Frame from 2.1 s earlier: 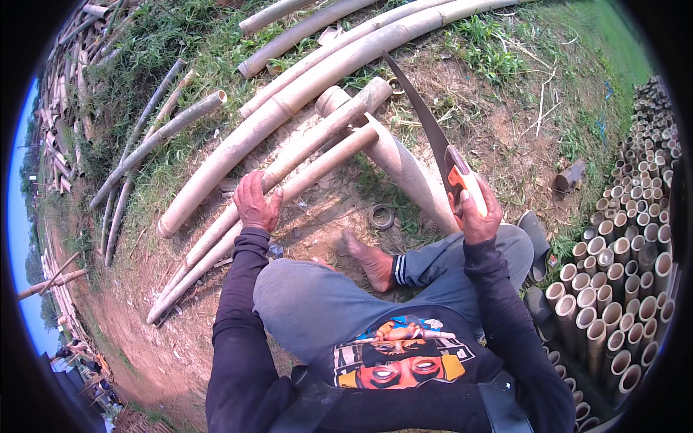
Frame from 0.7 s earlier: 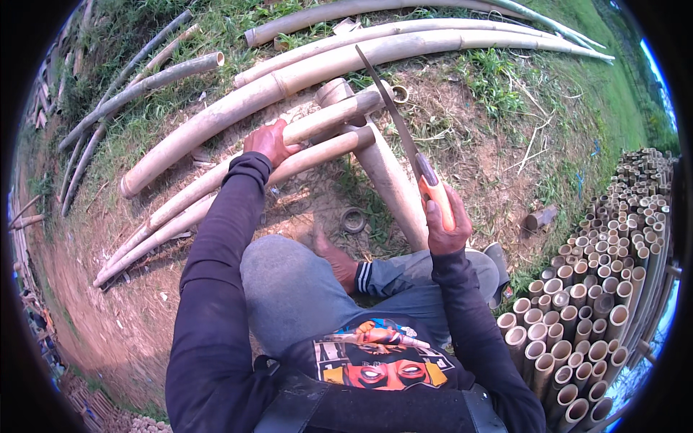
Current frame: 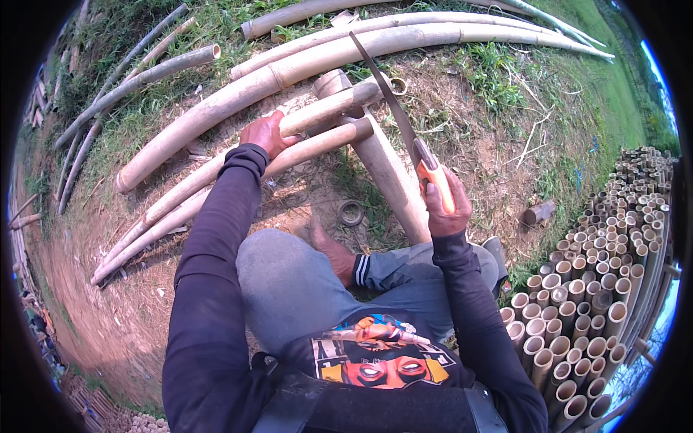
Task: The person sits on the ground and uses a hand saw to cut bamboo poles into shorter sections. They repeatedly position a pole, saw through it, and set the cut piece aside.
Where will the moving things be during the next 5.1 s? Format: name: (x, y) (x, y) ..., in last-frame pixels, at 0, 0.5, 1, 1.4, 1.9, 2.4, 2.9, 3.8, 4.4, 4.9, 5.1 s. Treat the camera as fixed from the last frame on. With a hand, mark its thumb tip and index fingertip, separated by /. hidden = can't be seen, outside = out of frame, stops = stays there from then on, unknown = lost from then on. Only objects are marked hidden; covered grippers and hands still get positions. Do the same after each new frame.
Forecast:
hand saw with orange handle: (408, 132) (401, 117) (396, 105) (399, 104) (397, 100) (395, 96) (387, 88) (414, 139) (395, 102) (392, 88) (396, 94)
right hand: (434, 190)/(442, 174) (427, 175)/(436, 158) (418, 154)/(427, 138) (424, 156)/(433, 143) (418, 148)/(429, 129) (416, 137)/(425, 122) (408, 128)/(417, 110) (434, 190)/(446, 169) (415, 156)/(427, 136) (405, 133)/(418, 115) (411, 147)/(425, 127)

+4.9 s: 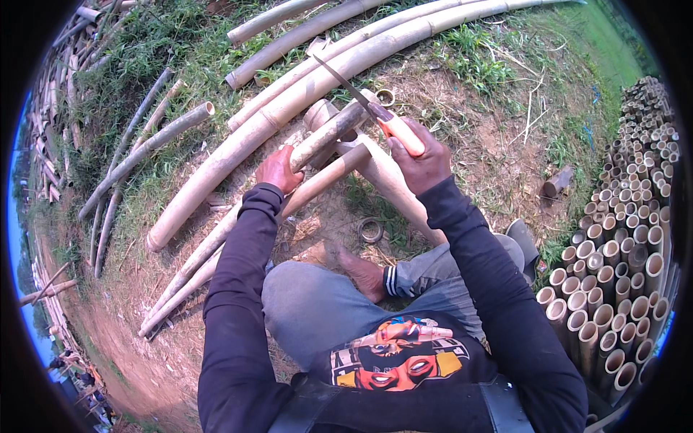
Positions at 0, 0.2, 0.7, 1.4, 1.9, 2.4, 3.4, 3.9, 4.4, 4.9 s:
hand saw with orange handle: (371, 106) (375, 112) (371, 106) (425, 173) (424, 172) (374, 107) (427, 175) (418, 167) (417, 167) (371, 104)
right hand: (395, 146)/(404, 125) (403, 158)/(412, 135) (399, 149)/(405, 130) (448, 218)/(457, 193) (449, 213)/(457, 185) (401, 152)/(406, 130) (451, 216)/(458, 193) (445, 217)/(455, 192) (444, 215)/(451, 188) (395, 138)/(404, 120)

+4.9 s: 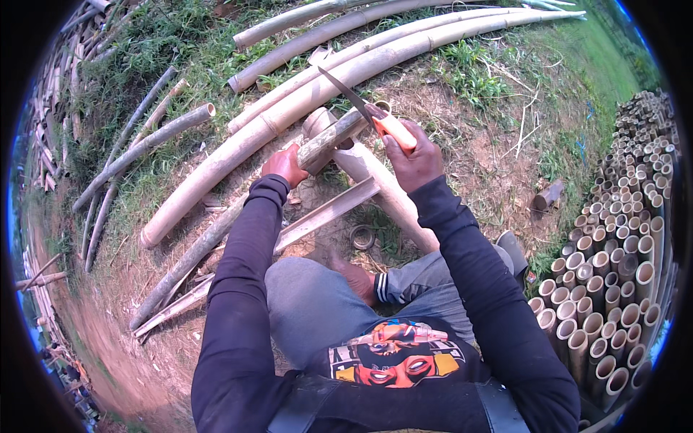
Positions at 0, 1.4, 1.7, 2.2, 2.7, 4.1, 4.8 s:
hand saw with orange handle: (369, 114) (392, 141) (381, 124) (379, 117) (383, 125) (368, 113) (433, 131)
right hand: (391, 148)/(400, 130) (418, 187)/(428, 167) (406, 168)/(413, 149) (407, 162)/(412, 143) (411, 172)/(418, 151) (394, 152)/(403, 134) (436, 186)/(448, 166)

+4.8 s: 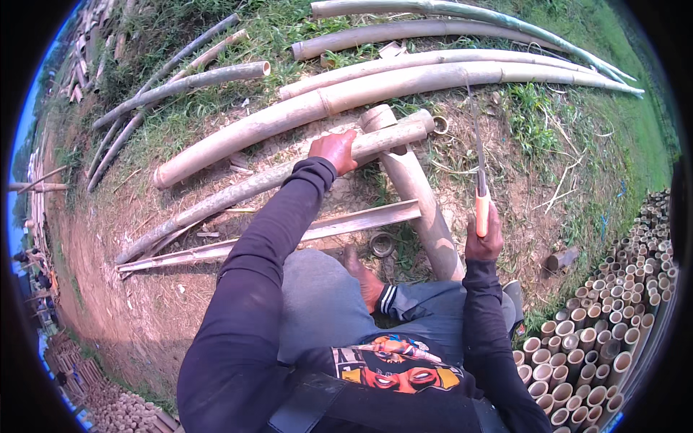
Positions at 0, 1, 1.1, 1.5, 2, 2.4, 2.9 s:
hand saw with orange handle: (480, 162) (478, 171) (472, 167) (471, 188) stops
round mottled bamboo pole: (275, 176) (228, 227) (217, 207) (163, 125) stops
split bamboo half-pole: (267, 239) (267, 239) (267, 239) (267, 239) (271, 207) (223, 176) (213, 184)
left hand: (351, 163)/(348, 142) (201, 236)/(203, 237) (180, 221)/(181, 217) (174, 181)/(165, 169) (244, 221)/(252, 220) (216, 199)/(230, 207) (263, 250)/(279, 256)
right hand: (470, 219)/(489, 204) (475, 196)/(459, 200) (456, 176)/(439, 181) (304, 213)/(300, 180) (407, 285)/(414, 269) (395, 278)/(402, 267) (394, 281)/(399, 267)

